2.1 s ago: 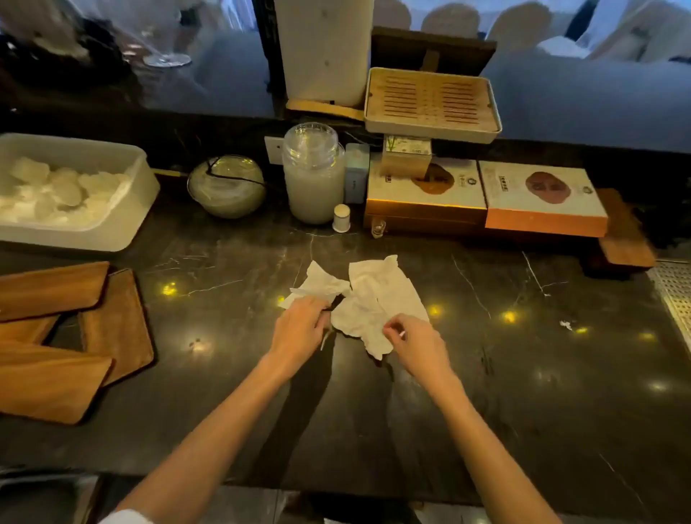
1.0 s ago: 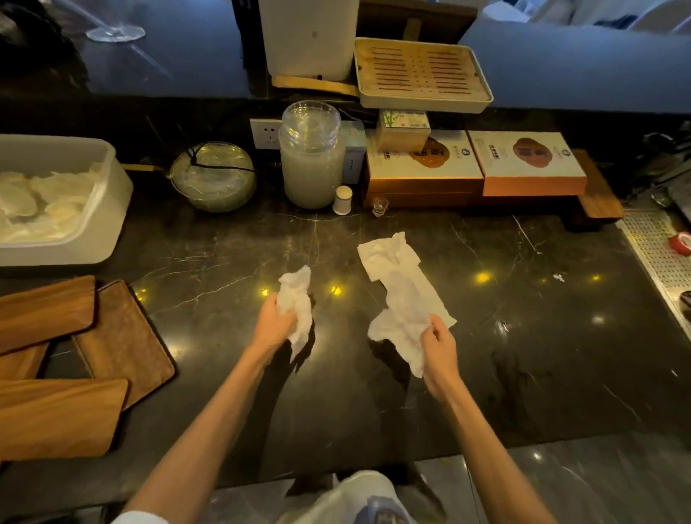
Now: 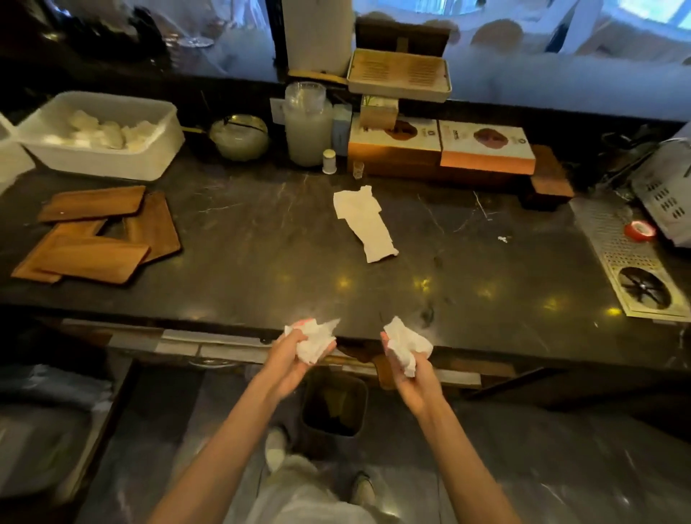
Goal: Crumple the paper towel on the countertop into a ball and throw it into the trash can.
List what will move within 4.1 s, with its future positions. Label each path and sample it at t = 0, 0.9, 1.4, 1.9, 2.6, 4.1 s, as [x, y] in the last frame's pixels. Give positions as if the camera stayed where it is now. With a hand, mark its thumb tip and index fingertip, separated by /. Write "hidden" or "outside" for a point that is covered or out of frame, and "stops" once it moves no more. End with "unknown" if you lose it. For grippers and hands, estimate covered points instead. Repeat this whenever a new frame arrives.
white paper towel: [314, 339] [276, 406] [316, 406] [323, 408] [317, 404] [322, 409]
white paper towel: [406, 344] [350, 450] [371, 427] [363, 433] [348, 418] [342, 421]
left hand: [310, 339]/[315, 323] [269, 398]/[280, 375] [316, 399]/[313, 376] [326, 414]/[326, 403] [315, 402]/[319, 402] [294, 429]/[293, 418]
right hand: [401, 346]/[396, 332] [364, 443]/[370, 424] [371, 432]/[378, 422] [357, 432]/[364, 426] [347, 419]/[348, 413] [330, 449]/[348, 428]

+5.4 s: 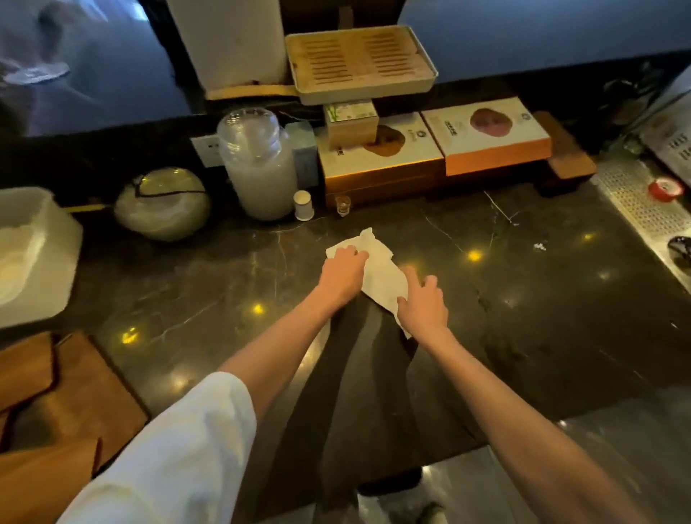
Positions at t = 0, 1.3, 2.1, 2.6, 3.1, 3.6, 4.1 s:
white paper towel: [360, 247] [354, 346] outside outside outside outside [393, 517]
white paper towel: [390, 290] [424, 330] outside outside outside outside [427, 500]
left hand: [358, 267]/[364, 256] [359, 364]/[353, 358] outside outside outside outside [401, 519]/[388, 506]
right hand: [400, 299]/[405, 271] [446, 344]/[434, 331] outside outside outside outside [428, 515]/[424, 492]

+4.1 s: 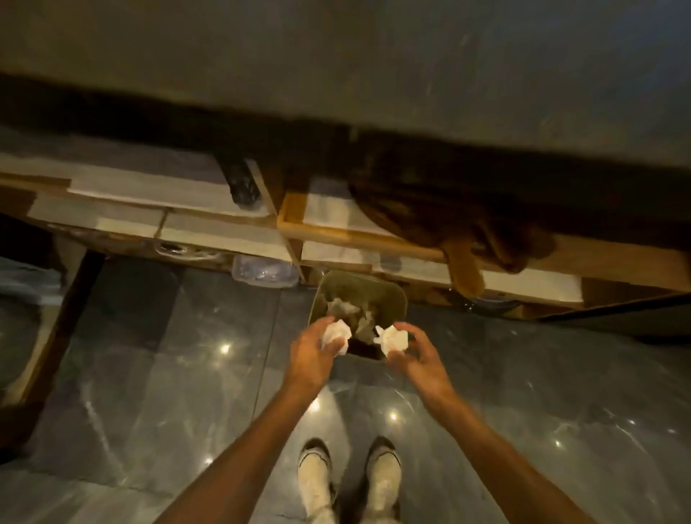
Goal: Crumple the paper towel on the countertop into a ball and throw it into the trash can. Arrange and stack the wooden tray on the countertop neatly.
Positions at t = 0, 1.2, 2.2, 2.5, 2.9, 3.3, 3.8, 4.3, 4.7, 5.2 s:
white paper towel: [337, 336] [342, 315] hidden hidden hidden hidden hidden hidden hidden hidden
white paper towel: [392, 339] [366, 333] hidden hidden hidden hidden hidden hidden hidden hidden
left hand: [345, 337]/[336, 322] [332, 331]/[337, 311] unknown
right hand: [386, 352]/[392, 327] [379, 350]/[382, 312] unknown

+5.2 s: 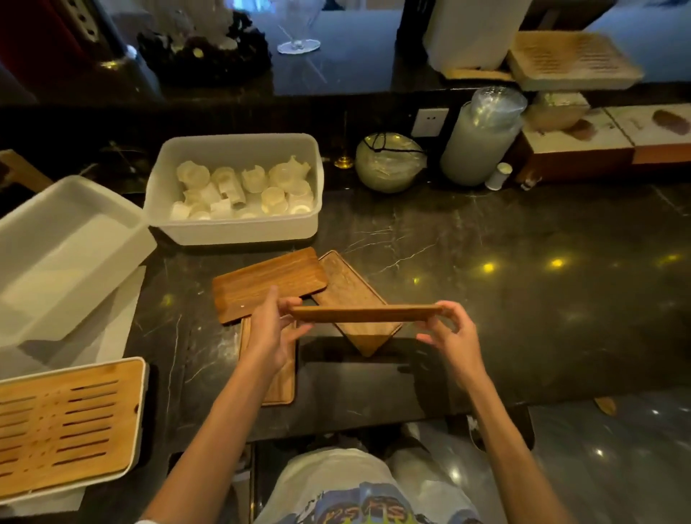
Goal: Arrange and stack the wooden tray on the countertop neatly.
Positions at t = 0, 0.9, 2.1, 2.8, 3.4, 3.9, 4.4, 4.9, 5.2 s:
rectangular wooden tray: [365, 313] [526, 320] [520, 331] [514, 332] [528, 331] stops
rectangular wooden tray: [269, 283] [269, 283] [269, 283] [269, 283] [269, 283] [268, 283] [288, 279] [415, 290] [498, 301]
left hand: [282, 292]/[300, 301] [481, 327]/[473, 314] [478, 342]/[477, 334] [463, 324]/[441, 317] [252, 300]/[251, 306] [213, 300]/[210, 303] [225, 297]/[224, 290] [360, 283]/[347, 271] [443, 297]/[435, 288]
right hand: [429, 321]/[429, 309] [591, 318]/[586, 304] [576, 326]/[574, 314] [551, 313]/[556, 296] [358, 272]/[354, 270] [319, 268]/[315, 269] [348, 270]/[342, 269] [472, 276]/[469, 267] [557, 289]/[551, 279]

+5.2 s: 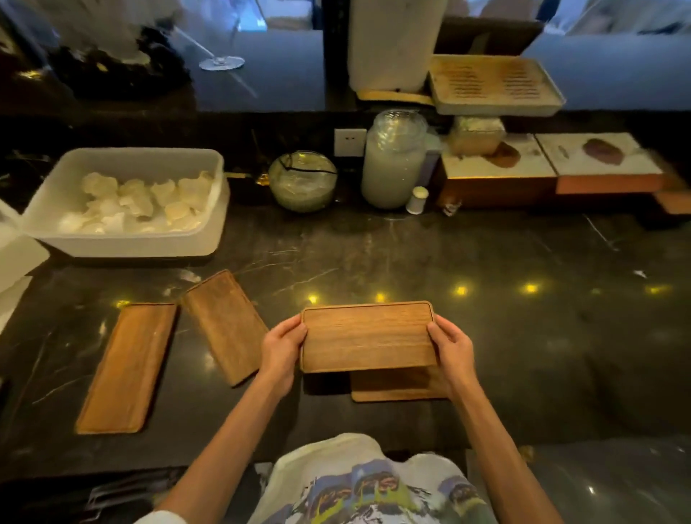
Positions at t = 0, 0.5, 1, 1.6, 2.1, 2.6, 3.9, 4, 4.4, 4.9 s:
rectangular wooden tray: [368, 336] [412, 374] [411, 369] stops
left hand: [304, 329]/[304, 318] [353, 372]/[344, 347] [353, 370]/[346, 345] [360, 366]/[357, 344] [367, 371]/[364, 358] [368, 363]/[370, 350] [327, 359]/[323, 343] [296, 353]/[295, 344] [136, 373]/[145, 366] [81, 438]/[85, 451]
right hand: [430, 326]/[430, 315] [473, 369]/[472, 349] [473, 360]/[470, 343] [470, 360]/[468, 343] [471, 359]/[470, 345] [465, 356]/[471, 341] [411, 352]/[409, 349] [368, 348]/[368, 347] [220, 347]/[225, 344] [139, 329]/[143, 304]

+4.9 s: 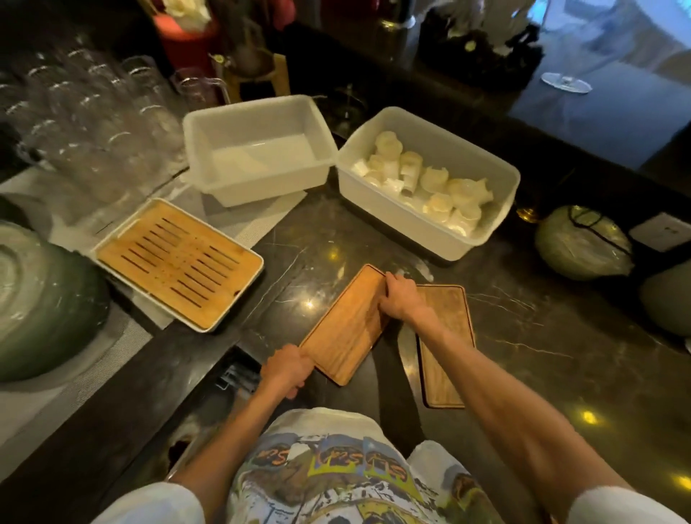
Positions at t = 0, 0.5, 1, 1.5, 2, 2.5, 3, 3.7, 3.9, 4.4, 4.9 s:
rectangular wooden tray: [348, 324] [374, 336] [528, 427] outside outside outside outside outside outside outside outside
left hand: [305, 359]/[299, 371] [310, 343]/[312, 345] [470, 378]/[472, 375] [567, 483]/[558, 470] [576, 493]/[576, 496] [572, 494]/[565, 479] [573, 492]/[561, 473] [573, 500]/[563, 481] [577, 503]/[569, 484] [521, 441]/[512, 433] [415, 321]/[417, 319]
right hand: [381, 298]/[387, 276] [437, 324]/[435, 313] [602, 488]/[605, 474] outside outside outside outside outside outside outside/[668, 512] [482, 393]/[493, 389]

